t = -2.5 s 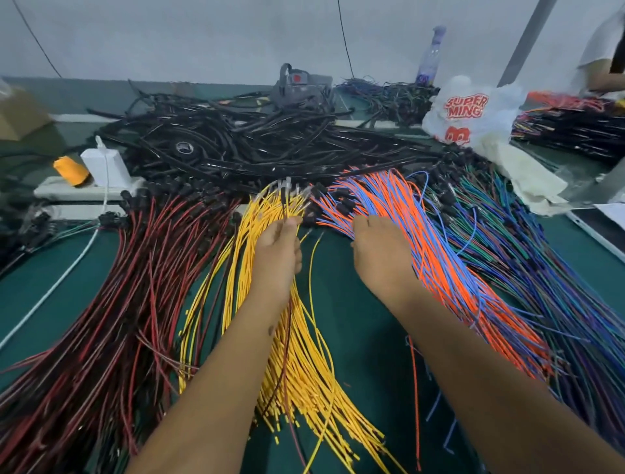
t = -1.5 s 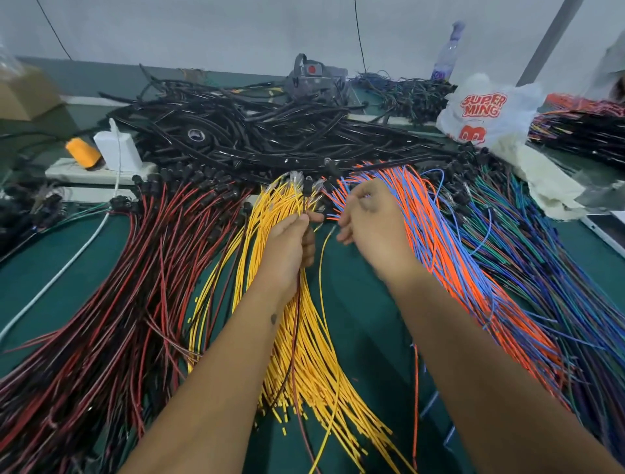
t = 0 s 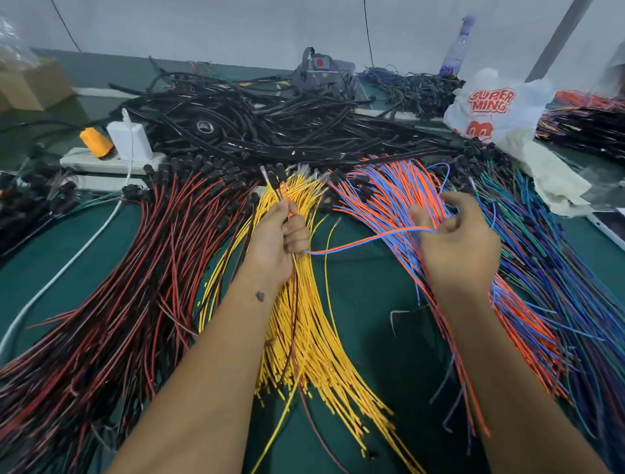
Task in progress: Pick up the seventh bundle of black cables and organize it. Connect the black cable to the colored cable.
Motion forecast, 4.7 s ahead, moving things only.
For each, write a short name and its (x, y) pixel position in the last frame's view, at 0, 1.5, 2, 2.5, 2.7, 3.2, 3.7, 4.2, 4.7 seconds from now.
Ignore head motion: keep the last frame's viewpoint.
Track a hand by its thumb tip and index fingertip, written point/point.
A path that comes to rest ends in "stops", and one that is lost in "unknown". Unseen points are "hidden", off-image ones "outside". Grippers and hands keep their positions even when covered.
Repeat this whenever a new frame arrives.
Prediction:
bundle of multicolored wires: (296, 269) (407, 316) (409, 316) stops
left hand: (285, 202)/(292, 213) (407, 232)/(419, 254) stops
right hand: (418, 202)/(439, 198) (528, 261)/(530, 270) outside (526, 234)/(529, 226) (520, 240)/(519, 240) (546, 232)/(537, 255) (513, 228)/(514, 236) (510, 215)/(504, 220) (566, 192)/(576, 187)

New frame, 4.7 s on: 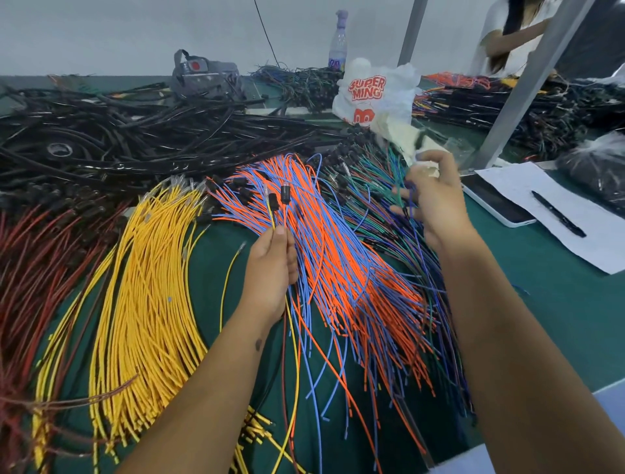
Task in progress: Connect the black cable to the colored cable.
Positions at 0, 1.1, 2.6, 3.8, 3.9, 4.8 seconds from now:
bundle of multicolored wires: (291, 308) (290, 306) (291, 304) (157, 325) (165, 322) (169, 306)
left hand: (280, 226)/(289, 248) (279, 226)/(289, 246) (280, 226)/(288, 245) (134, 230)/(137, 237) (140, 228)/(151, 236) (148, 229)/(165, 218)
right hand: (411, 166)/(415, 160) (449, 150)/(433, 168) (332, 199)/(358, 209) (200, 226)/(188, 211) (199, 233)/(198, 212) (171, 242)/(164, 211)

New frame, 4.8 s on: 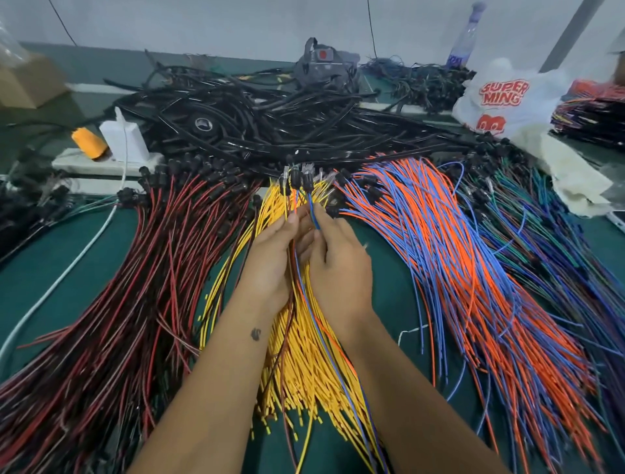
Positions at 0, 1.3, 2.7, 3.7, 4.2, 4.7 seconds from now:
bundle of multicolored wires: (306, 293) (306, 293) (313, 297) (313, 301) (380, 224) (378, 229)
left hand: (298, 215)/(316, 208) (308, 220)/(321, 225) (312, 224)/(333, 223) (326, 225)/(336, 234) (360, 243)/(363, 262) (360, 247)/(361, 268)
right hand: (318, 232)/(314, 201) (313, 195)/(312, 169) (317, 204)/(311, 176) (309, 215)/(297, 227) (458, 151)/(452, 154) (357, 211)/(341, 244)

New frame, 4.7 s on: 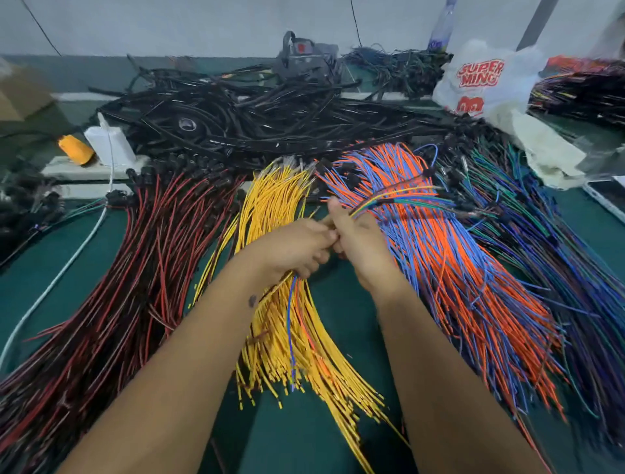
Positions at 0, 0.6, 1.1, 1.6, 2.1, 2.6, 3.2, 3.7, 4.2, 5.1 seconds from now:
bundle of multicolored wires: (353, 212) (396, 202) (407, 198) (422, 191) (414, 198) (415, 208) (407, 207) (407, 207) (393, 218) (406, 215)
left hand: (337, 230)/(338, 249) (326, 233)/(325, 252) (324, 239)/(328, 258) (325, 258)/(292, 241) (295, 201)/(290, 197) (297, 218)/(317, 210) (299, 222)/(306, 215) (260, 185)/(282, 180) (244, 186)/(292, 178) (288, 213)/(288, 203)
right hand: (333, 196)/(320, 229) (354, 192)/(345, 213) (364, 193)/(353, 212) (374, 190)/(362, 209) (361, 195)/(345, 215) (348, 201)/(333, 211) (328, 210)/(322, 214) (336, 206)/(329, 211) (301, 219)/(297, 222) (321, 212)/(314, 209)

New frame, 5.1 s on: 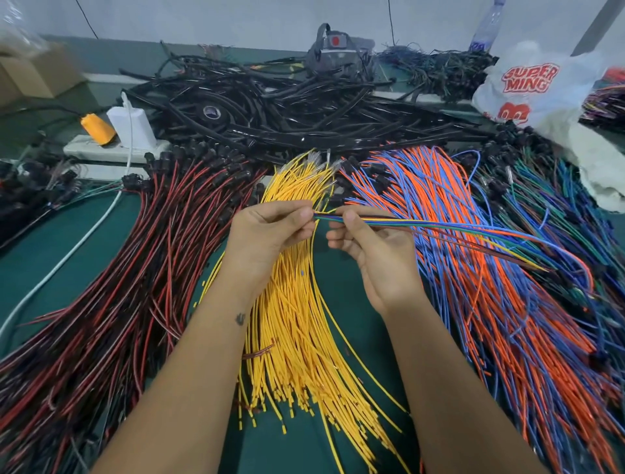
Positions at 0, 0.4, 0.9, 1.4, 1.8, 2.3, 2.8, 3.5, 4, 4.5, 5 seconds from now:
bundle of multicolored wires: (444, 227) (452, 226) (451, 229) (453, 231) (451, 231) (446, 229) (456, 228) (450, 234) (463, 226) (463, 227) (458, 230)
glossy black cable sleeve: hidden hidden hidden (153, 123) (83, 93) (130, 145) (218, 247) (215, 245) (204, 244) (216, 241) (216, 241)
left hand: (310, 213)/(311, 202) (317, 216)/(319, 208) (267, 166)/(273, 159) (236, 152)/(248, 135) (227, 151)/(205, 144) (215, 92)/(211, 80) (330, 229)/(335, 217) (325, 233)/(332, 230) (317, 227)/(323, 220) (325, 231)/(326, 213) (325, 242)/(328, 225)
right hand: (346, 216)/(339, 212) (343, 220)/(335, 221) (337, 223)/(331, 226) (341, 223)/(334, 227) (342, 224)/(334, 227) (348, 220)/(339, 223) (350, 219)/(341, 220) (334, 231)/(332, 228) (353, 218)/(352, 217) (344, 227)/(342, 223) (337, 235)/(337, 232)

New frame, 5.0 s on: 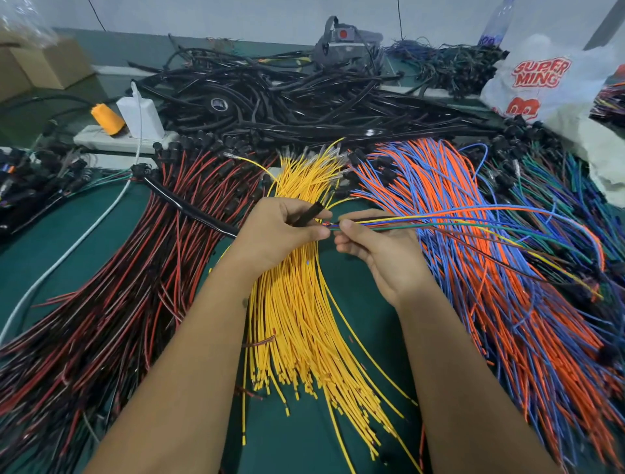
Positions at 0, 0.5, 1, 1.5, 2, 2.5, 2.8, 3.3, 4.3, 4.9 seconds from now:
left hand: (330, 231)/(334, 214) (332, 225)/(333, 218) (326, 218)/(325, 222) (324, 214)/(333, 214) (331, 222)/(336, 219) (337, 226)/(337, 222) (338, 228)/(329, 236) (328, 213)/(330, 221) (336, 227)/(343, 227) (335, 229)/(342, 219)
right hand: (343, 224)/(342, 221) (343, 221)/(342, 217) (331, 226)/(331, 214) (352, 212)/(354, 210) (353, 211)/(351, 209) (351, 213)/(348, 215) (349, 213)/(350, 212) (345, 211)/(349, 205) (348, 217)/(347, 217) (353, 213)/(346, 219)

